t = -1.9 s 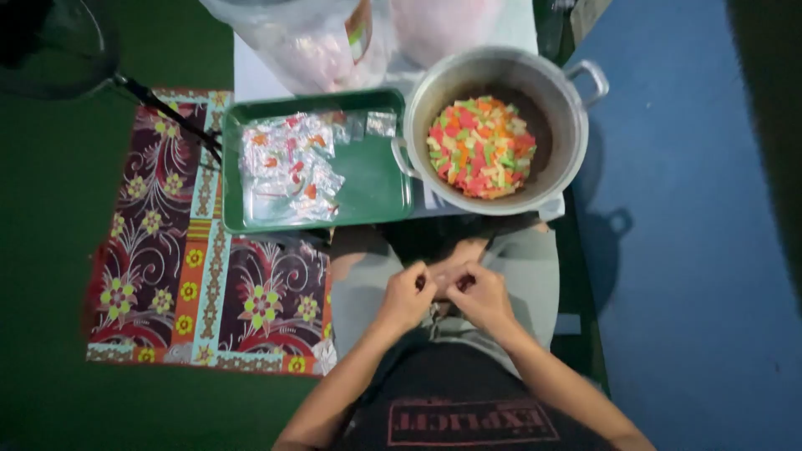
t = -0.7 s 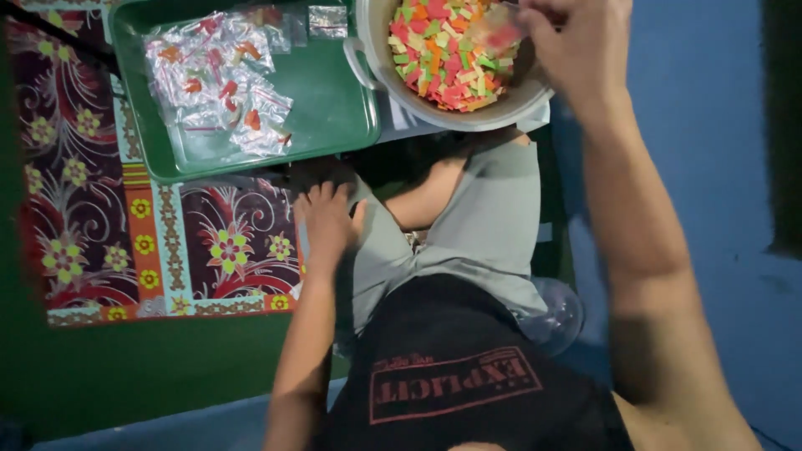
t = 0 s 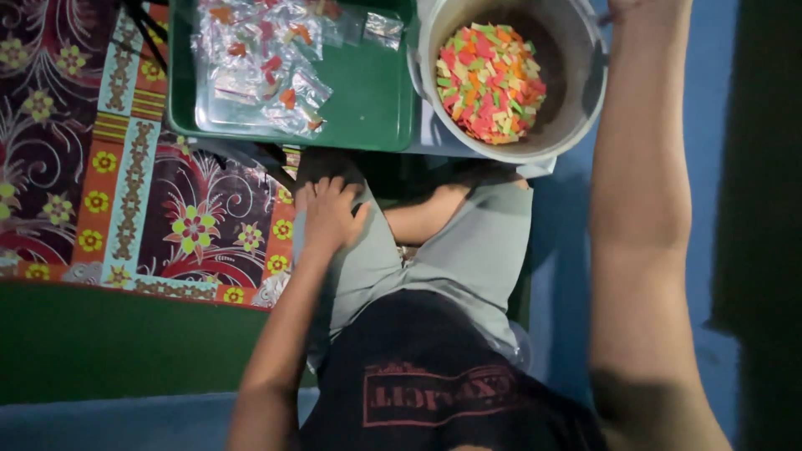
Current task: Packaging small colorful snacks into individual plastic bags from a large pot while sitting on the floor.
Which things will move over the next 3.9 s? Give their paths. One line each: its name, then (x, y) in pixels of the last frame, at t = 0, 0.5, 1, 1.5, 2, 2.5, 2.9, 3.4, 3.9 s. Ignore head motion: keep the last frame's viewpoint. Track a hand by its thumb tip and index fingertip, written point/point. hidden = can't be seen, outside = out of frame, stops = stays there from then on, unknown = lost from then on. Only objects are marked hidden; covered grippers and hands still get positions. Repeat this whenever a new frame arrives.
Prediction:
small clear snack bag: (296, 95) (296, 95) (335, 90) (376, 84) (448, 226) (466, 212) (453, 226) (455, 222) (448, 207)
left hand: (368, 205)/(358, 192) (343, 193)/(342, 184) (346, 73)/(347, 73) (372, 83)/(377, 77) (435, 242)/(428, 231) (437, 220)/(444, 211) (443, 242)/(446, 232) (451, 231)/(451, 228) (428, 213)/(429, 206)

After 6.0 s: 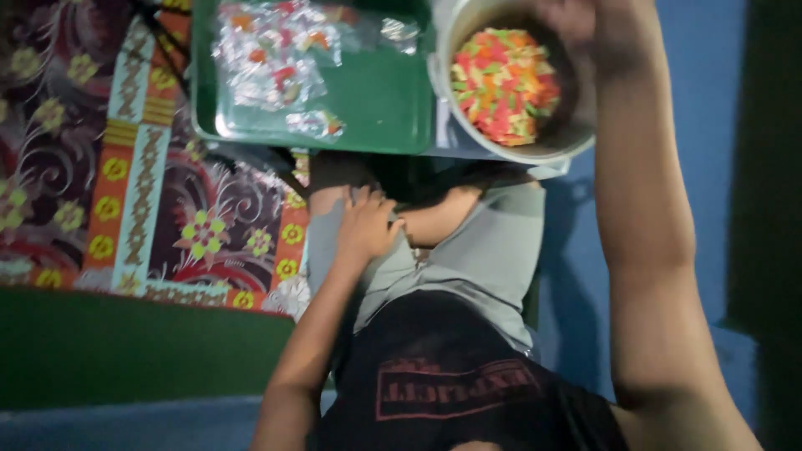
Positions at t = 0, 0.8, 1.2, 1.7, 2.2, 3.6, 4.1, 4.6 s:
small clear snack bag: (397, 35) (397, 35) (397, 35) (394, 40) (396, 53) (432, 241) (434, 245) (427, 241)
left hand: (403, 220)/(391, 206) (303, 72)/(263, 36) (329, 56)/(323, 32) (382, 51)/(387, 44) (366, 33)/(372, 29) (425, 239)/(422, 239) (426, 245)/(421, 250) (414, 248)/(405, 240)
right hand: (564, 35)/outside (469, 223)/(472, 192) (465, 217)/(470, 188) (473, 216)/(477, 187) (474, 205)/(481, 176) (439, 243)/(443, 234) (433, 242)/(439, 237) (441, 241)/(435, 217)

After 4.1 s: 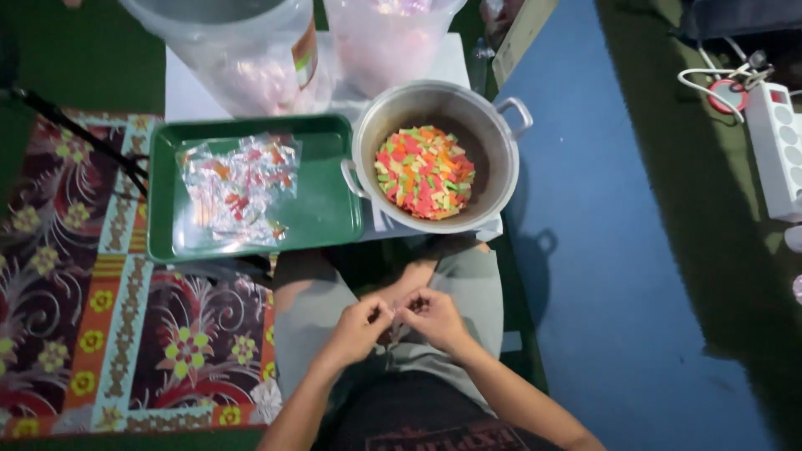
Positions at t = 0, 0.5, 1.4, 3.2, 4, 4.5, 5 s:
small clear snack bag: (396, 314) (388, 312) (432, 173) hidden hidden hidden hidden
small clear snack bag: hidden hidden hidden hidden (441, 298) (434, 300) (411, 308)
left hand: (390, 316)/(387, 322) (377, 321)/(367, 315) (332, 297)/(315, 285) unknown
right hand: (396, 312)/(401, 306) (403, 310)/(395, 289) (452, 156)/(449, 146) (411, 314)/(409, 315) (451, 295)/(453, 297) (441, 301)/(447, 300) (424, 296)/(420, 284)

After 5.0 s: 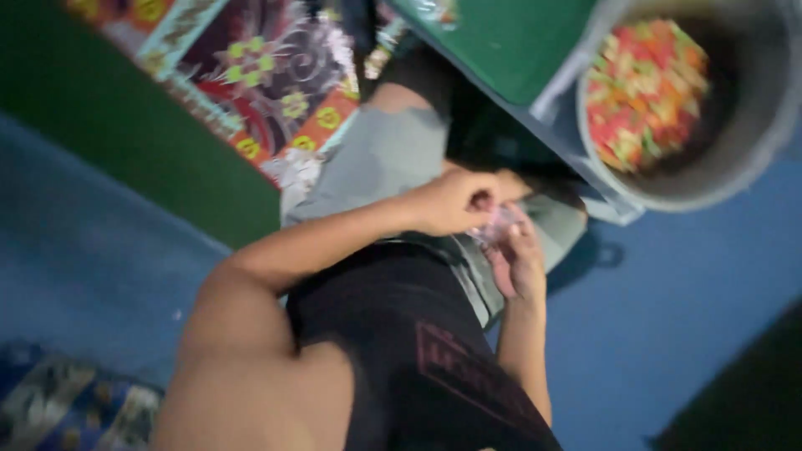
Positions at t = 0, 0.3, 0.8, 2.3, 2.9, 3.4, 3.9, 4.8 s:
small clear snack bag: (497, 223) (510, 199) (672, 112) hidden hidden hidden hidden hidden
small clear snack bag: hidden hidden hidden hidden outside (481, 203) (489, 220) (482, 212)
left hand: (487, 219)/(489, 210) (467, 190)/(467, 176) (424, 164)/(419, 137) outside outside (470, 203)/(466, 194) (486, 227)/(483, 221) (474, 213)/(472, 207)
right hand: (514, 221)/(514, 205) (557, 218)/(563, 216) (715, 118)/(724, 105) (490, 223)/(489, 218) (476, 236)/(477, 220) (494, 213)/(499, 205) (483, 226)/(499, 221) (492, 219)/(500, 204)

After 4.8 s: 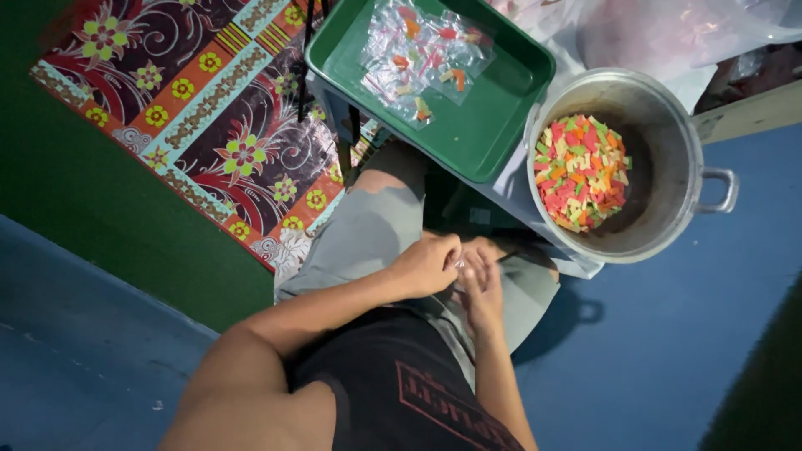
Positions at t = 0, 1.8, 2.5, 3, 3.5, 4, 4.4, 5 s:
small clear snack bag: (455, 80) (455, 80) (455, 80) (455, 80) (455, 80) (437, 4) (491, 155) (483, 231)
left hand: (452, 267)/(450, 262) (404, 189)/(397, 171) (404, 182)/(397, 166) (411, 180)/(409, 167) (417, 32)/(425, 16) outside (450, 162)/(452, 160) (471, 231)/(465, 226)

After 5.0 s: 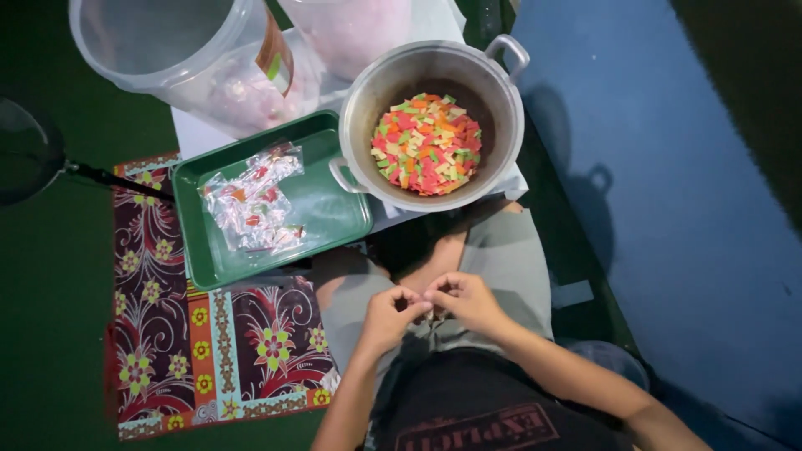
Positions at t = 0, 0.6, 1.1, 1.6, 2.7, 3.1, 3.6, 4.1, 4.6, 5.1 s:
small clear snack bag: (427, 304) (416, 288) (446, 216) (418, 149) hidden hidden hidden hidden hidden hidden
small clear snack bag: hidden hidden hidden hidden hidden hidden (251, 233) (326, 270) (404, 299) (410, 294)
left hand: (428, 304)/(422, 303) (412, 295)/(405, 292) (388, 303)/(366, 289) (377, 313)/(361, 301) (376, 314)/(364, 299) (276, 263)/(271, 267) (246, 239)/(238, 243) (310, 275)/(308, 276) (396, 314)/(395, 306) (394, 303)/(391, 283)
right hand: (428, 295)/(430, 292) (439, 280)/(432, 265) (485, 206)/(496, 198) (439, 124)/(434, 115) (442, 22)/(456, 43) (453, 293)/(441, 283) (435, 313)/(429, 310) (403, 335)/(401, 295) (421, 315)/(418, 287) (423, 303)/(426, 296)

